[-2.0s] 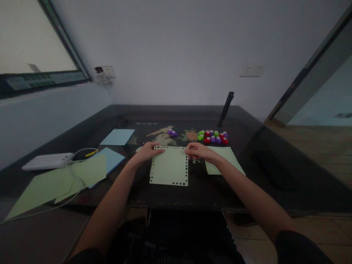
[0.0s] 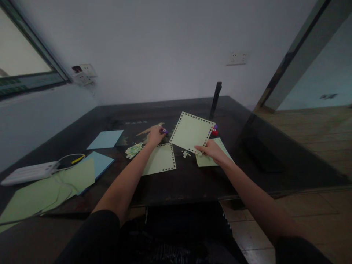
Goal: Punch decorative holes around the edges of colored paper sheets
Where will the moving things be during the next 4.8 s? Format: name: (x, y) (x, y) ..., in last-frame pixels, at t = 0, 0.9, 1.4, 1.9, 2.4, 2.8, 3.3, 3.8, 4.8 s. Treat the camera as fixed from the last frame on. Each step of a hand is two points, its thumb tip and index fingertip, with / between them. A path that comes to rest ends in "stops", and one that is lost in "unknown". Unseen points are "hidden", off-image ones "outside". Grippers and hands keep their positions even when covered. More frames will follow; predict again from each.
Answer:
light green hole-punched paper sheet: (192, 133) (194, 128) (193, 123) (191, 124) (193, 123) (191, 124) (190, 126) stops
small purple craft punch: hidden (166, 135) (176, 143) (182, 146) stops
right hand: (195, 147)/(195, 146) (194, 144)/(194, 143) (189, 139)/(190, 138) (189, 140)/(189, 138) (190, 141)/(189, 137) (189, 142)/(189, 139) (188, 144)/(188, 140) stops

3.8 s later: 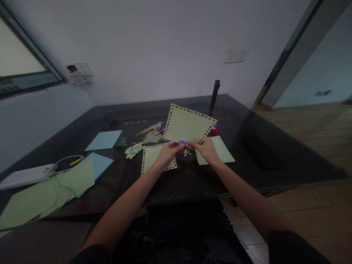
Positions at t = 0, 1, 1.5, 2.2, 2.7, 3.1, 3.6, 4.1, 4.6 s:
light green hole-punched paper sheet: (189, 125) (189, 126) (188, 126) (188, 125) (188, 126) (190, 128) (193, 129) (195, 129) (198, 128)
small purple craft punch: (182, 143) (182, 143) (182, 143) (182, 143) (182, 144) (183, 145) (185, 147) (187, 148) (184, 150)
left hand: (184, 145)/(183, 146) (185, 145)/(183, 146) (185, 145)/(183, 146) (184, 145)/(184, 144) (184, 146)/(184, 143) (186, 146)/(186, 144) (188, 148)/(188, 148) (191, 152)/(188, 149) (187, 156)/(189, 148)
right hand: (188, 143)/(188, 141) (188, 143)/(188, 141) (188, 144)/(188, 141) (188, 144)/(187, 142) (187, 144)/(187, 141) (188, 146)/(189, 143) (192, 144)/(192, 143) (195, 143)/(195, 140) (197, 141)/(197, 138)

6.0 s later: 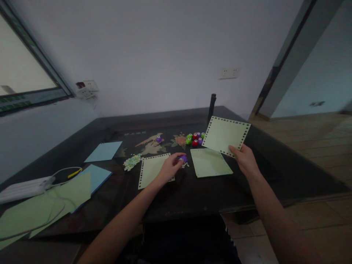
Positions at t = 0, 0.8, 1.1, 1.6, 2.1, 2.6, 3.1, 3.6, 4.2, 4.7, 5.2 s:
light green hole-punched paper sheet: (226, 136) (230, 135) (230, 135) (215, 142) (210, 148) (211, 159) (210, 161) (210, 162) (206, 163) stops
small purple craft punch: (184, 158) hidden hidden hidden (189, 144) stops
left hand: (183, 160)/(185, 155) (193, 142)/(191, 143) (194, 141)/(191, 143) (194, 147)/(196, 149) (193, 154)/(191, 150) (196, 165)/(198, 166) (196, 166)/(197, 168) (196, 166)/(197, 167) (151, 152)/(152, 152) (150, 161)/(149, 156) (151, 163)/(150, 157)
right hand: (228, 146)/(228, 142) (230, 146)/(231, 142) (229, 146)/(230, 142) (219, 151)/(219, 147) (222, 150)/(223, 147) (223, 157)/(223, 156) (222, 158)/(222, 158) (223, 160)/(223, 156) (190, 147)/(188, 145) (162, 160)/(162, 152) (164, 164)/(164, 155)

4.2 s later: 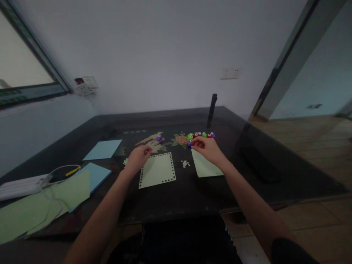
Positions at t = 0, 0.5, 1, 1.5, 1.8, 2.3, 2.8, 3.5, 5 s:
light green hole-punched paper sheet: (157, 169) (157, 170) (158, 171) (158, 164) (158, 154) (160, 148) (135, 133) (138, 134) (165, 140)
small purple craft punch: (159, 139) (159, 139) (159, 139) (159, 139) (159, 139) (159, 139) (159, 139) hidden (184, 154)
left hand: (151, 151)/(153, 151) (151, 160)/(150, 155) (152, 162)/(151, 156) (149, 153)/(148, 152) (148, 147)/(146, 144) (156, 155)/(158, 152) (139, 142)/(141, 141) (143, 143)/(144, 141) (171, 154)/(171, 152)
right hand: (191, 147)/(190, 145) (163, 159)/(163, 151) (165, 163)/(165, 154) (167, 154)/(168, 146) (167, 151)/(167, 151) (169, 145)/(170, 146) unknown

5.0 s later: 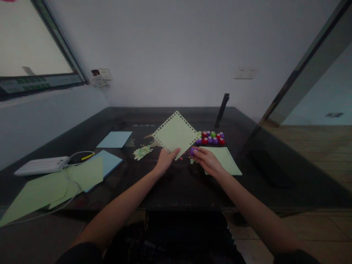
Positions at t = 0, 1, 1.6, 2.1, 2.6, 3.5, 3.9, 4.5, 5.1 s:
light green hole-punched paper sheet: (177, 134) (182, 136) (184, 138) stops
left hand: (181, 149)/(181, 147) (184, 153)/(184, 152) (185, 155)/(185, 155) (185, 155)/(185, 154) (184, 155)/(185, 155) (185, 156)/(185, 156) stops

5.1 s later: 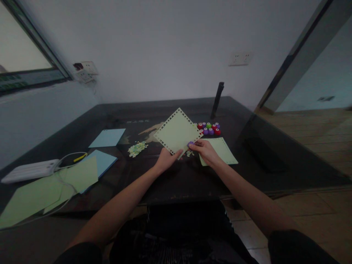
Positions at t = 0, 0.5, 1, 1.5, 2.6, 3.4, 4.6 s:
left hand: (182, 151)/(182, 150) (180, 148)/(181, 148) (178, 145)/(178, 146) stops
right hand: (189, 146)/(189, 144) (188, 146)/(188, 145) (189, 143)/(187, 144) (193, 139)/(188, 144) (190, 140)/(189, 147) (190, 139)/(195, 150) (191, 138)/(194, 147)

